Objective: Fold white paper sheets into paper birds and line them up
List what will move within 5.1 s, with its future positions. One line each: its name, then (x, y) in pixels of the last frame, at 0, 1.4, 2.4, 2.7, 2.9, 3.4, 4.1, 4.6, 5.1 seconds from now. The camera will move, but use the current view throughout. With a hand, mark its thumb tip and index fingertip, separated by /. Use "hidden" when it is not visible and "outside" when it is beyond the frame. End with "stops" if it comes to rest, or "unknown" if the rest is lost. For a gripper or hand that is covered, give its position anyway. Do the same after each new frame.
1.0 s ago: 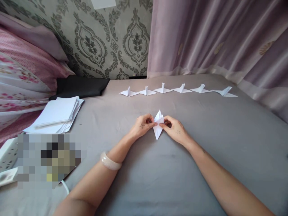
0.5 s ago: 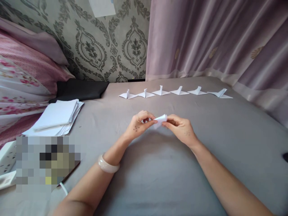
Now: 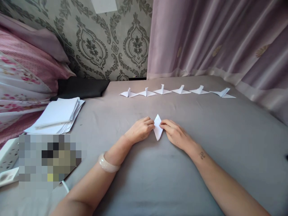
left hand: (152, 127)/(154, 129) (154, 126)/(154, 127) (154, 124)/(153, 127) (154, 123)/(153, 127) (153, 124)/(152, 127) (154, 123)/(152, 126) (154, 122)/(153, 124) (156, 124)/(161, 124) (155, 124)/(160, 123)
right hand: (167, 128)/(159, 128) (165, 126)/(163, 127) (164, 124)/(163, 127) (163, 123)/(163, 127) (162, 123)/(163, 127) (163, 122)/(164, 127) (162, 123)/(165, 126) (164, 124)/(166, 124) (164, 124)/(159, 122)

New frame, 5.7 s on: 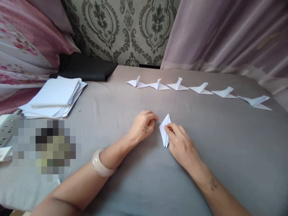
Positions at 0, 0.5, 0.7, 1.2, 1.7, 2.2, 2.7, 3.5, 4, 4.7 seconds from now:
white folded paper bird: (165, 130) (167, 130) (166, 130) (166, 130) (166, 130) (175, 126) (176, 123) (182, 126) (183, 128) (181, 133)
left hand: (151, 120)/(158, 122) (159, 136)/(160, 137) (157, 134)/(159, 136) (158, 132)/(162, 131) (165, 127)/(163, 123) (173, 127)/(166, 122) (179, 134)/(167, 112) (180, 133)/(181, 129) (183, 139)/(180, 130) (180, 138)/(178, 134)
right hand: (173, 136)/(162, 128) (175, 133)/(166, 127) (175, 136)/(164, 130) (176, 137)/(166, 132) (177, 134)/(166, 131) (192, 127)/(187, 120) (191, 133)/(188, 133) (186, 132)/(180, 129) (188, 131)/(177, 126) (178, 136)/(175, 133)

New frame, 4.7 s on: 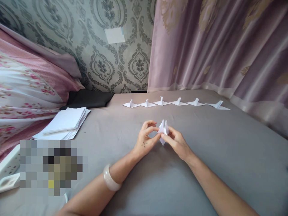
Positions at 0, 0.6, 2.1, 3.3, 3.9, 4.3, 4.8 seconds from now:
white folded paper bird: (163, 131) (161, 134) (161, 139) (162, 130) (159, 132) (159, 135) (159, 136)
left hand: (162, 134)/(162, 133) (162, 133)/(162, 128) (166, 134)/(164, 137) (162, 131)/(159, 135) (160, 130)/(159, 136) (151, 130)/(152, 126) (150, 138)/(159, 136)
right hand: (161, 134)/(161, 133) (162, 133)/(158, 132) (165, 132)/(167, 131) (164, 130)/(165, 133) (162, 132)/(162, 134) stops

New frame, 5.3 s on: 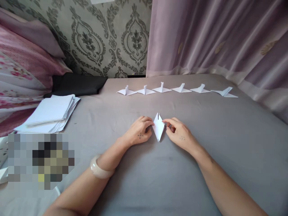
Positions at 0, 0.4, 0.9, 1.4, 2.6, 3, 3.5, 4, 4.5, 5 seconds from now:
white folded paper bird: (158, 127) (159, 127) (158, 126) (158, 126) (159, 126) (159, 125) (158, 127) (159, 127) (158, 116) (164, 120)
left hand: (148, 130)/(155, 126) (148, 129)/(156, 124) (154, 126)/(154, 126) (153, 124)/(154, 126) (156, 126)/(157, 128) (155, 133)/(156, 131) (152, 130)/(154, 131) (156, 127)/(154, 124) (158, 120)/(155, 116) (164, 126)/(162, 120)
right hand: (169, 128)/(162, 123) (166, 130)/(162, 128) (165, 126)/(162, 127) (165, 126)/(162, 127) (164, 126)/(163, 126) (163, 132)/(158, 126) (169, 132)/(162, 128) (173, 125)/(167, 123) (167, 118)/(163, 117) (162, 123)/(160, 122)

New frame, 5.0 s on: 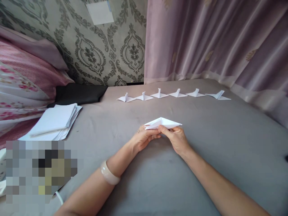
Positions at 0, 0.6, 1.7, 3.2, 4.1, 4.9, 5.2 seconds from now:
white folded paper bird: (162, 124) (162, 126) (158, 127) stops
left hand: (162, 130)/(161, 124) (157, 126)/(158, 126) (154, 131)/(154, 134) (154, 129)/(150, 133) (146, 127)/(149, 127) (157, 137)/(156, 137) (159, 138)/(158, 131)
right hand: (160, 127)/(159, 126) (167, 128)/(161, 126) (165, 131)/(163, 135) (162, 129)/(165, 133) (160, 138)/(154, 131) (166, 138)/(158, 136) (170, 138)/(162, 138)

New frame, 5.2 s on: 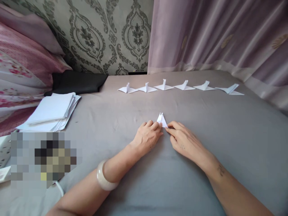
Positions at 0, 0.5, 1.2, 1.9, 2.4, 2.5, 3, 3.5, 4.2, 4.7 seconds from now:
white folded paper bird: (162, 121) (162, 122) (161, 122) (160, 129) stops
left hand: (161, 133)/(161, 126) (167, 134)/(164, 127) (155, 121)/(157, 120) (157, 130)/(159, 127) (161, 129)/(157, 131) (162, 129)/(160, 129) (165, 126)/(164, 127) (166, 128)/(166, 130) stops
right hand: (174, 134)/(165, 134) (173, 132)/(166, 133) (174, 125)/(164, 119) (168, 133)/(159, 133) (163, 136)/(167, 135) (163, 136)/(168, 134) (169, 128)/(165, 126) (165, 122)/(166, 128) (165, 123)/(165, 126) (166, 125)/(165, 127)

